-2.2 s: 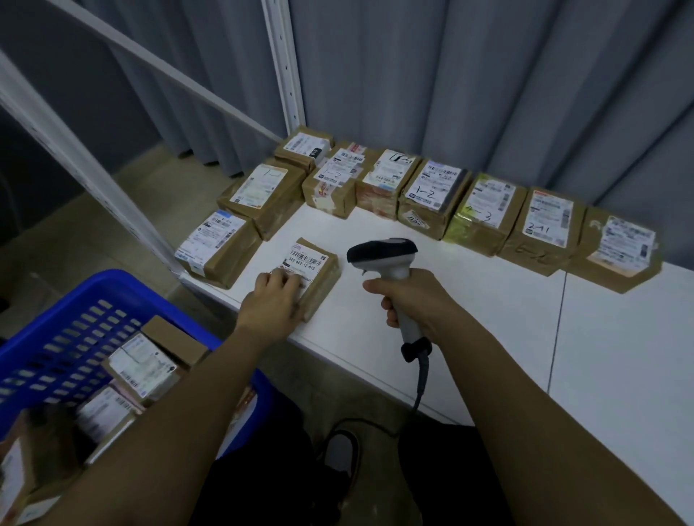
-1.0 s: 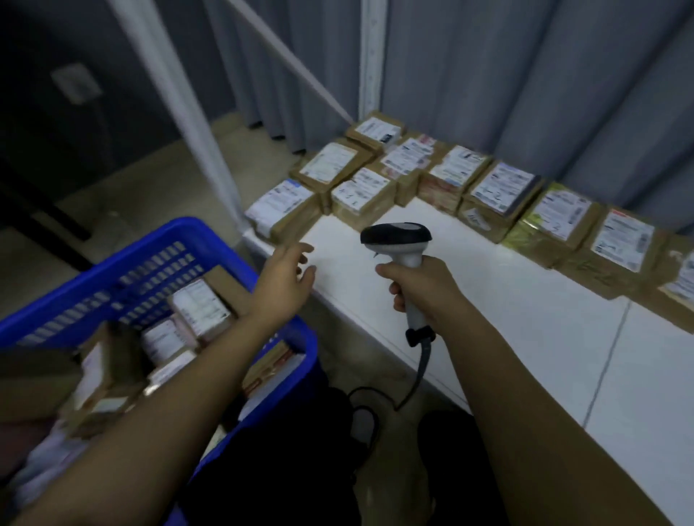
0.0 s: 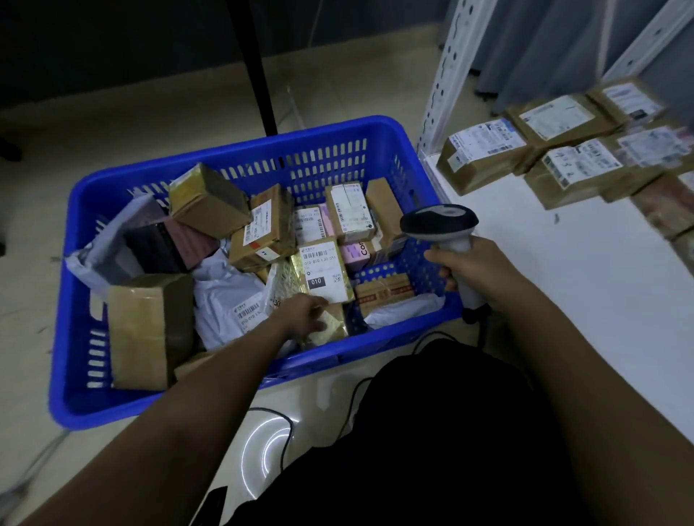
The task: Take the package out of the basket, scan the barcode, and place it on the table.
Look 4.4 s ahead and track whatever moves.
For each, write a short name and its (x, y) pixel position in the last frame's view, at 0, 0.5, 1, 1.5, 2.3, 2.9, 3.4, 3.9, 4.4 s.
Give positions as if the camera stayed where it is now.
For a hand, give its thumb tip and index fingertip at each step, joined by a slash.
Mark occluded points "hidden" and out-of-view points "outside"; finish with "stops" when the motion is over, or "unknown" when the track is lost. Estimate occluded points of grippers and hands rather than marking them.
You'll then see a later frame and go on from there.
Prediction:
handheld barcode scanner: (450, 241) (444, 241) (451, 241) (511, 235) outside outside outside outside outside
cardboard box with 010 label: (326, 324) (328, 323) (327, 313) (390, 223) (677, 205) (605, 226) (611, 237) (621, 284) (617, 252)
left hand: (323, 324)/(323, 302) (322, 323)/(325, 308) (330, 340)/(325, 298) (361, 209)/(337, 171) (626, 230)/(621, 191) (563, 245)/(536, 153) (565, 250)/(534, 170) (579, 261)/(573, 248) (559, 284)/(564, 245)
right hand: (426, 251)/(435, 257) (424, 253)/(431, 257) (430, 253)/(438, 259) (477, 236)/(480, 244) outside (662, 264)/(667, 281) (684, 276)/(692, 291) outside outside

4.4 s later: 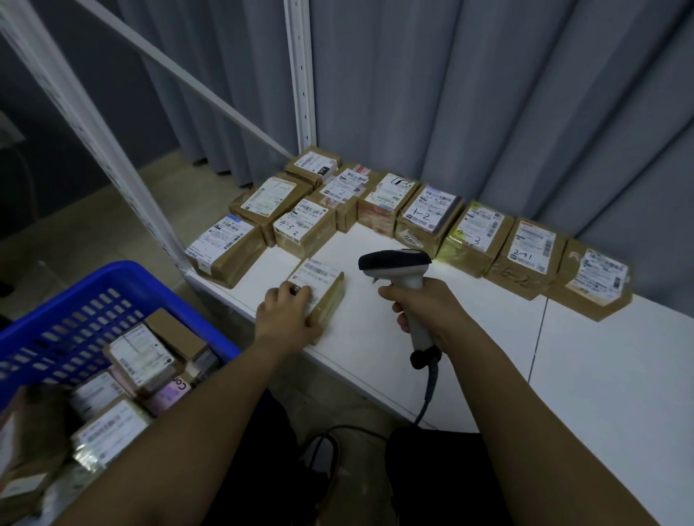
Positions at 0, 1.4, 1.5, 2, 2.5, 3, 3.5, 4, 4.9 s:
handheld barcode scanner: (403, 282) (221, 328) (207, 336) (208, 335) (202, 344) (219, 307) (357, 263) (369, 280) (420, 286)
cardboard box with 010 label: (316, 291) (251, 270) stops
yellow-taped box with 010 label: (111, 434) (111, 434) (111, 434) (127, 454) (146, 478) (72, 374) (274, 260) (283, 293) (323, 312)
left hand: (320, 325)/(308, 292) (120, 439)/(100, 429) (116, 455)/(79, 440) (121, 444)/(95, 412) (155, 477)/(131, 435) (70, 370)/(1, 310) (251, 235)/(236, 218) (277, 309)/(238, 248) (309, 317)/(286, 289)
right hand: (380, 289)/(388, 295) (202, 349)/(214, 351) (189, 357)/(201, 357) (193, 355)/(200, 355) (188, 364)/(197, 363) (187, 322)/(200, 321) (320, 265)/(338, 260) (340, 287)/(346, 290) (386, 294)/(398, 302)

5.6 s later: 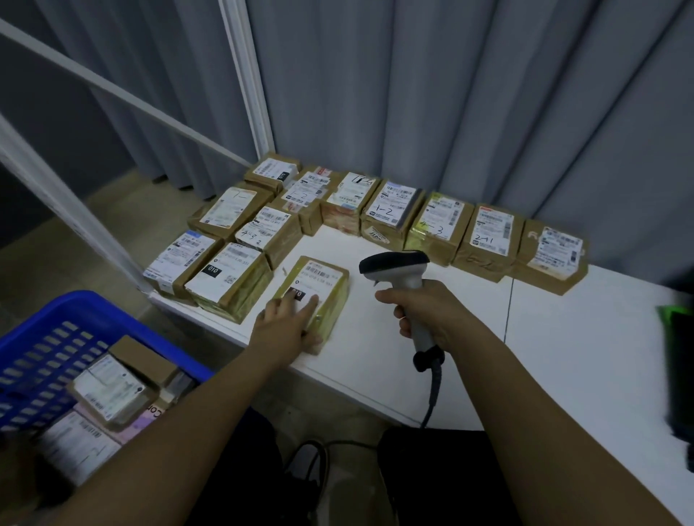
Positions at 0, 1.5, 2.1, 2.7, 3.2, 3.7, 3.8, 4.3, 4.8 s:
handheld barcode scanner: (404, 283) (197, 344) (194, 349) (177, 319) (282, 259) (384, 238) (386, 239) (397, 242) (405, 284)
yellow-taped box with 010 label: (312, 297) (325, 237) stops
light gray plastic mailer with 231 label: (210, 439) (210, 439) (208, 449) (64, 393) (234, 260) (303, 287) (309, 293) (296, 319) (351, 316)
left hand: (319, 332)/(315, 290) (113, 442)/(109, 438) (188, 457)/(180, 466) (1, 377)/outside (216, 258)/(221, 256) (265, 273)/(245, 252) (276, 306)/(280, 283) (269, 305)/(276, 283) (330, 323)/(299, 280)
right hand: (377, 295)/(389, 299) (180, 369)/(192, 372) (179, 374)/(189, 374) (145, 348)/(155, 340) (232, 289)/(262, 239) (347, 249)/(354, 235) (350, 253)/(355, 237) (355, 248)/(371, 242) (372, 295)/(385, 290)

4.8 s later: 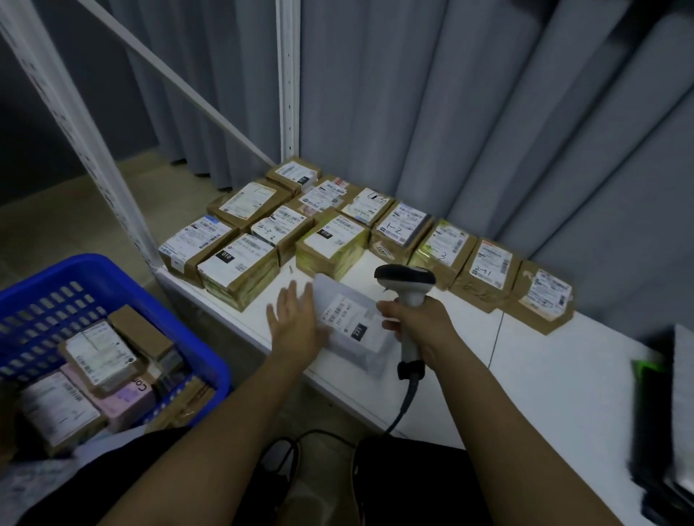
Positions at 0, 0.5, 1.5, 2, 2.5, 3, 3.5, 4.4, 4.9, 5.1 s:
handheld barcode scanner: (409, 298) (423, 308) (409, 305) (394, 306) (376, 294) (380, 293) (428, 304) (458, 314) (425, 299) (379, 288)
light gray plastic mailer with 231 label: (350, 322) (346, 323) (329, 334) (319, 343) (289, 274) (288, 270) (341, 332) (374, 290) (374, 288) (372, 285)
left hand: (331, 324)/(308, 280) (321, 317)/(286, 320) (312, 322)/(267, 319) (304, 354)/(300, 359) (267, 292)/(249, 296) (266, 289)/(250, 292) (318, 325)/(307, 325) (360, 323)/(384, 306) (345, 310)/(357, 299) (306, 310)/(314, 304)
right hand: (378, 303)/(389, 301) (394, 314)/(401, 315) (383, 315)/(388, 316) (367, 314)/(372, 314) (345, 302)/(353, 308) (345, 306)/(363, 316) (399, 311)/(410, 320) (433, 318)/(440, 324) (400, 307)/(406, 311) (354, 300)/(361, 304)

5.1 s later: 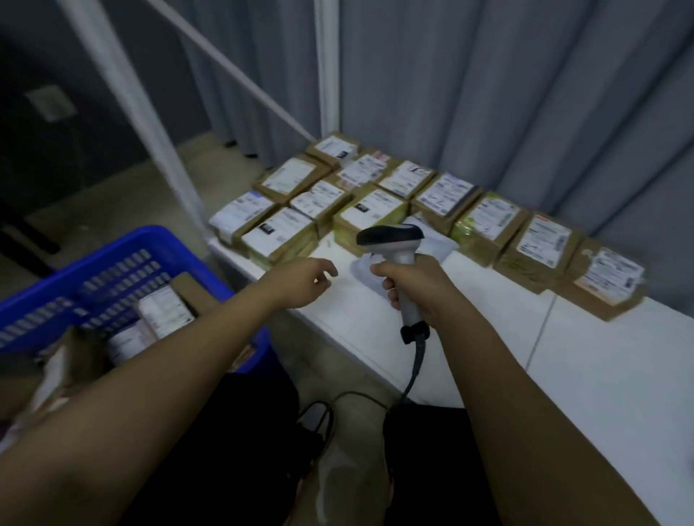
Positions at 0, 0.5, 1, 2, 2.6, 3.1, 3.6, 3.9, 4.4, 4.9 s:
handheld barcode scanner: (398, 256) (227, 300) (222, 315) (241, 293) (343, 227) (365, 242) (367, 250) (381, 252) (402, 255) (394, 255)
flat cardboard box marked 2-3: (228, 365) (228, 365) (219, 373) (202, 352) (278, 236) (290, 251) (285, 256) (292, 263) (312, 264) (307, 257)
left hand: (328, 279)/(336, 274) (155, 363)/(158, 357) (208, 405)/(206, 404) (192, 362)/(176, 351) (237, 254)/(250, 241) (280, 262)/(260, 251) (275, 266)/(256, 255) (281, 267)/(277, 267) (316, 289)/(313, 266) (304, 302)/(322, 265)
right hand: (373, 268)/(379, 272) (216, 319)/(226, 320) (215, 334)/(221, 331) (231, 311)/(240, 314) (298, 228)/(310, 222) (335, 240)/(341, 248) (329, 255)/(342, 264) (347, 256)/(357, 262) (375, 256)/(383, 262) (367, 255)/(375, 262)

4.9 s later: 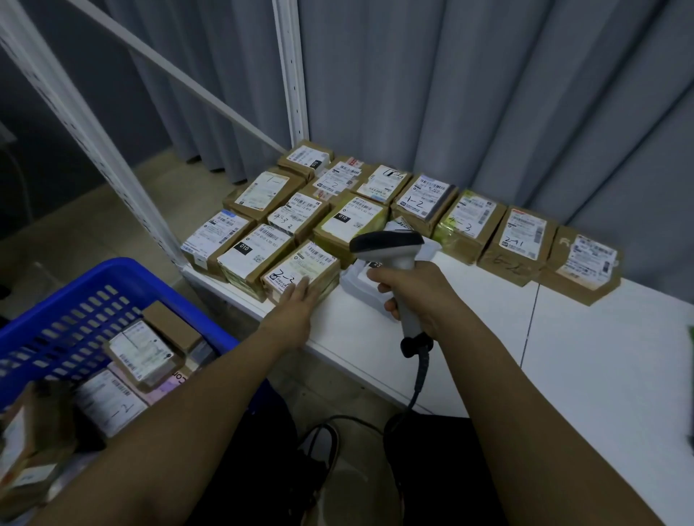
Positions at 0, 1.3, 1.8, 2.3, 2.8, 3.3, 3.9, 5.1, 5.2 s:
handheld barcode scanner: (396, 267) (198, 314) (153, 313) (182, 302) (247, 289) (385, 241) (378, 280) (522, 299) (520, 297)
slim cardboard box with large white label: (142, 354) (142, 354) (135, 351) (133, 350) (137, 296) (301, 265) (286, 270) (396, 301) (391, 288)
left hand: (302, 321)/(318, 281) (115, 380)/(106, 380) (144, 355)/(146, 376) (140, 359)/(117, 376) (87, 322)/(74, 298) (262, 263)/(256, 245) (266, 276)/(242, 247) (398, 257)/(395, 262) (406, 233)/(406, 247)
right hand: (369, 270)/(376, 276) (176, 330)/(190, 334) (133, 323)/(146, 331) (162, 315)/(170, 321) (222, 301)/(231, 312) (346, 250)/(364, 242) (341, 290)/(357, 292) (488, 299)/(496, 307) (487, 297)/(494, 305)

